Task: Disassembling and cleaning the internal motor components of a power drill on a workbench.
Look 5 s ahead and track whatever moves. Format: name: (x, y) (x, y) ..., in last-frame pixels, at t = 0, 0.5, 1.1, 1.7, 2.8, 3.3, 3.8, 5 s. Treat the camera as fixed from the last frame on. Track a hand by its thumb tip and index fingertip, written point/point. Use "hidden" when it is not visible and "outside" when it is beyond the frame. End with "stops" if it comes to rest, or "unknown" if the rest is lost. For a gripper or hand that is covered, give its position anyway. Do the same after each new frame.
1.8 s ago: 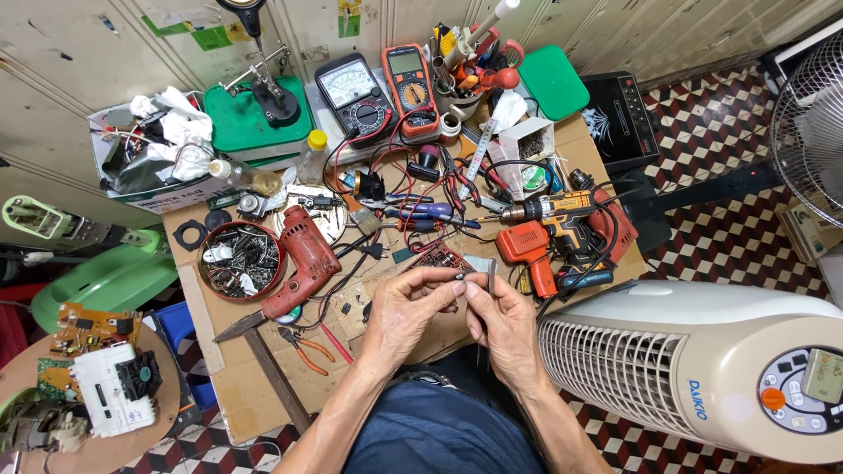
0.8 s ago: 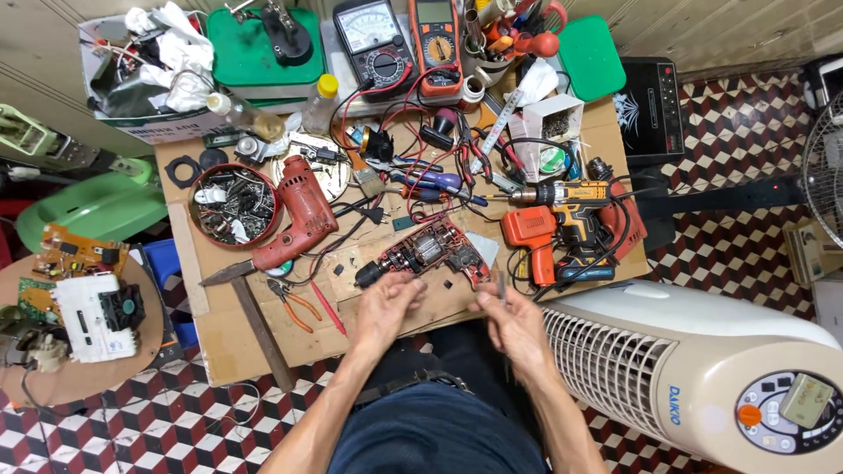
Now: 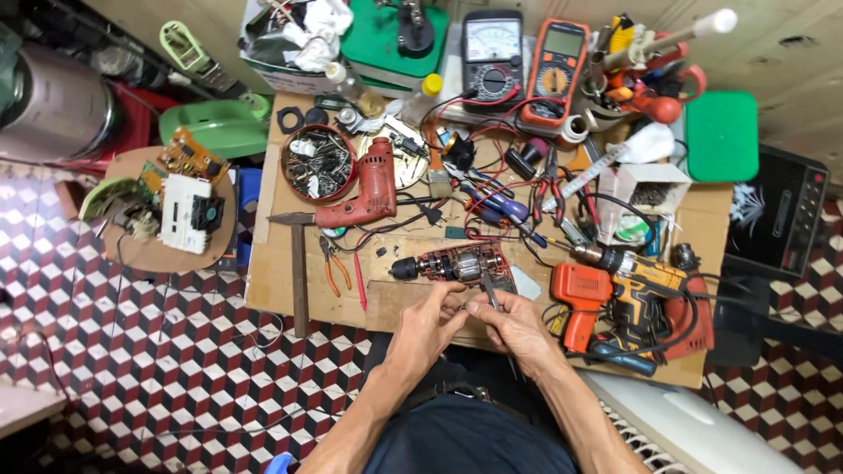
opened red drill with exposed motor: (462, 263) (462, 263) (462, 263) (462, 263) (462, 263) (462, 263) (462, 263) (541, 180)
metal tweezers: (494, 302) (519, 288) (514, 295) (526, 279) (530, 271) (502, 263) (411, 232) (527, 294)
left hand: (465, 315)/(459, 287) (365, 260)/(361, 251) (408, 239)/(406, 224) (452, 250)/(461, 224) (464, 241)/(480, 234) (401, 223)/(409, 213) (388, 251)/(386, 246) (451, 283)/(445, 233)
right hand: (471, 304)/(470, 306) (495, 292)/(492, 297) (488, 290)/(485, 289) (497, 270)/(498, 260) (505, 257)/(503, 247) (477, 259)/(476, 254) (404, 237)/(406, 234) (519, 288)/(522, 284)

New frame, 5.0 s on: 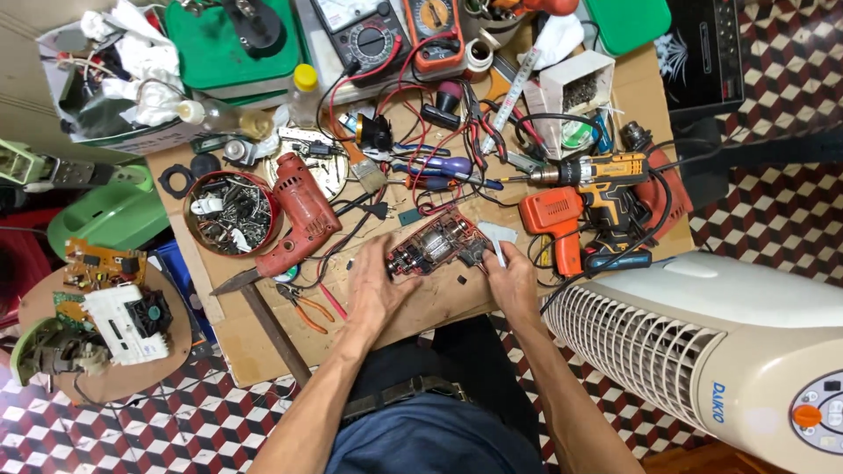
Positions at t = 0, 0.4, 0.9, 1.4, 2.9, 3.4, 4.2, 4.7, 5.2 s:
metal tweezers: (499, 253) (496, 254) (499, 225) (463, 218) (465, 216) (464, 219) (471, 217) (459, 210) (468, 213)
left hand: (421, 280)/(390, 233) (400, 285)/(384, 249) (398, 286)/(382, 250) (440, 275)/(418, 243) (442, 270)/(421, 241) (441, 271)/(422, 242) (438, 278)/(405, 240) (410, 283)/(380, 253) (400, 281)/(384, 251)
right hand: (488, 251)/(490, 244) (484, 259)/(489, 251) (508, 236)/(505, 222) (479, 235)/(477, 222) (456, 228)/(467, 238) (462, 238)/(464, 234) (501, 230)/(500, 226) (464, 258)/(443, 231) (467, 256)/(448, 229)

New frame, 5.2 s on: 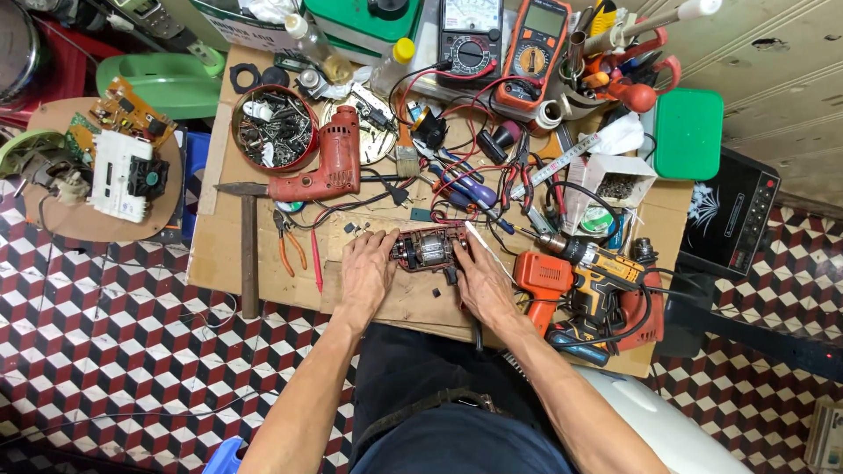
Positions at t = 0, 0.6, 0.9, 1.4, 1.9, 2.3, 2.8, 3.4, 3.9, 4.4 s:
opened red drill with exposed motor: (429, 249) (432, 249) (430, 248) (434, 243) (444, 247) (455, 245) (431, 252) (431, 252) (439, 248) (437, 247)
white cleaning tissue: (620, 134) (620, 134) (620, 134) (620, 134) (620, 134) (633, 135) (531, 245) (484, 276) (464, 244) (466, 244)
left hand: (393, 263)/(394, 230) (399, 267)/(393, 224) (400, 265)/(392, 224) (407, 220)/(405, 199) (438, 216)/(435, 191) (454, 217)/(450, 188) (525, 276)/(526, 257) (472, 306)/(477, 296) (441, 255)/(435, 220) (434, 267)/(430, 227)
right hand: (462, 272)/(458, 241) (465, 269)/(462, 240) (464, 266)/(462, 240) (484, 226)/(487, 205) (651, 148)/(647, 148) (645, 141)/(646, 139) (553, 264)/(548, 260) (490, 274)/(484, 274) (462, 242)/(471, 237) (461, 239)/(468, 230)

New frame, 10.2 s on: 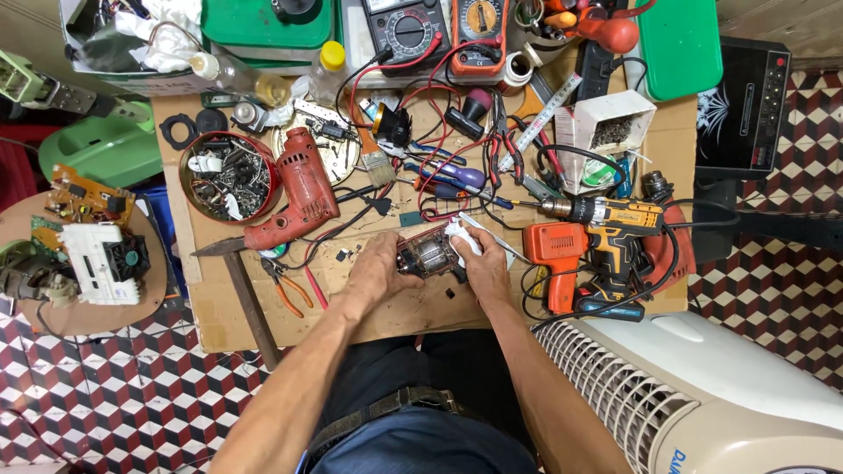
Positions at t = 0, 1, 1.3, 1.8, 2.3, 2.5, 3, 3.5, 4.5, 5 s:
opened red drill with exposed motor: (431, 253) (430, 256) (431, 257) (428, 257) (416, 264) (412, 265) (414, 265) (412, 266) (428, 268) (428, 268)
white cleaning tissue: (462, 236) (462, 239) (463, 239) (461, 242) (468, 237) (469, 235) (469, 237) (469, 239) (479, 241) (469, 262)
left hand: (425, 290)/(401, 245) (423, 293)/(402, 249) (423, 294)/(398, 247) (424, 290)/(398, 239) (422, 272)/(431, 291) (415, 260)/(427, 290) (426, 278)/(432, 285) (425, 278)/(432, 284) (448, 307)/(448, 313) (430, 252)/(449, 251)
right hand: (454, 241)/(463, 230) (455, 241)/(463, 232) (454, 241)/(462, 230) (470, 234)/(470, 227) (460, 241)/(465, 226) (462, 239)/(468, 223) (462, 240)/(467, 223) (461, 242)/(467, 226) (488, 253)/(489, 244) (494, 274)/(488, 269)

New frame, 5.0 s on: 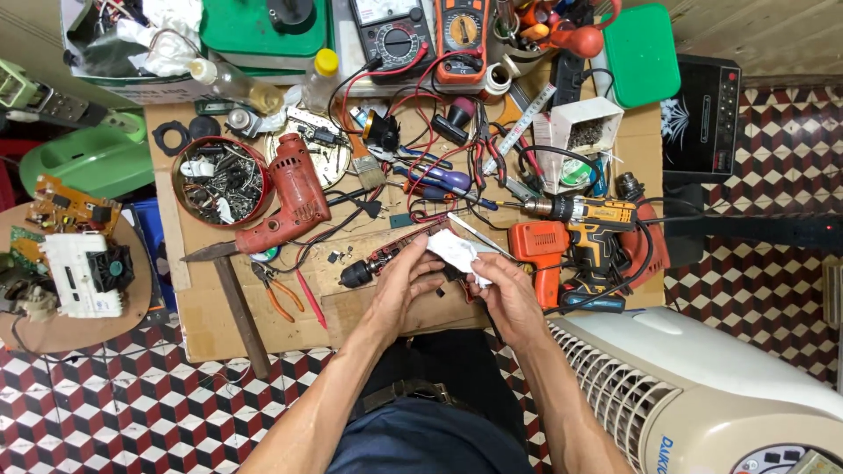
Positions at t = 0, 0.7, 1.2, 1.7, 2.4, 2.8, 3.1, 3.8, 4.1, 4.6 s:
opened red drill with exposed motor: (408, 250) (408, 250) (430, 240) (425, 241) (419, 238) stops
white cleaning tissue: (456, 252) (442, 283) (454, 257) (448, 257) (444, 256) stops
left hand: (418, 241)/(437, 243) (449, 281)/(444, 271) (403, 248)/(390, 219) (398, 273)/(391, 241) (404, 276)/(392, 243) (400, 268)/(393, 244) (399, 268)/(393, 242) (402, 272)/(396, 244) (412, 286)/(396, 234) (408, 276)/(396, 245)
right hand: (480, 263)/(475, 259) (458, 280)/(446, 284) (460, 248)/(465, 235) (446, 240)/(459, 234) (443, 240)/(451, 229) (442, 236)/(449, 229) stops

